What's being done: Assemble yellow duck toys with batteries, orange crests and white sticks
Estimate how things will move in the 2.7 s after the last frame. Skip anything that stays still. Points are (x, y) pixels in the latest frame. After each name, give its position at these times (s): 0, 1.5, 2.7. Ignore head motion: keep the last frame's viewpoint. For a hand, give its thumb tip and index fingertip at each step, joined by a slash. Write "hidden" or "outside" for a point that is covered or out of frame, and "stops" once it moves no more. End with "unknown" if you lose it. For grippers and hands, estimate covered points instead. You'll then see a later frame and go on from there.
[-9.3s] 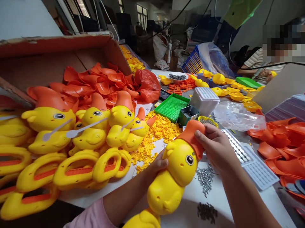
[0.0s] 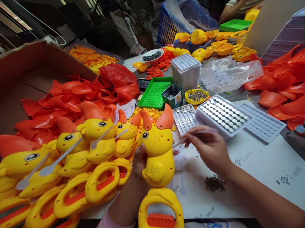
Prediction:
yellow duck toy: (160, 166) (166, 172) (178, 161)
orange crest piece: (146, 120) (161, 127) (165, 112)
orange crest piece: (165, 118) (177, 123) (183, 109)
white plastic stick: (183, 141) (210, 157) (173, 152)
left hand: (143, 144)/(163, 138) (170, 160)/(170, 146) (188, 178)/(179, 146)
right hand: (186, 136)/(188, 135) (186, 149)/(184, 147) (192, 138)/(195, 110)

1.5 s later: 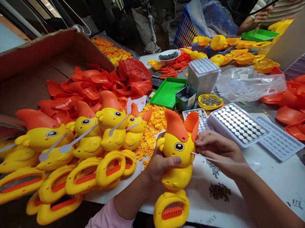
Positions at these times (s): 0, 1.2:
yellow duck toy: (176, 170) (188, 162)
orange crest piece: (175, 125) (181, 112)
orange crest piece: (192, 124) (201, 111)
white plastic stick: (225, 162) (183, 152)
left hand: (183, 159)/(181, 146) (200, 179)/(189, 147)
right hand: (199, 151)/(197, 149) (207, 141)/(210, 114)

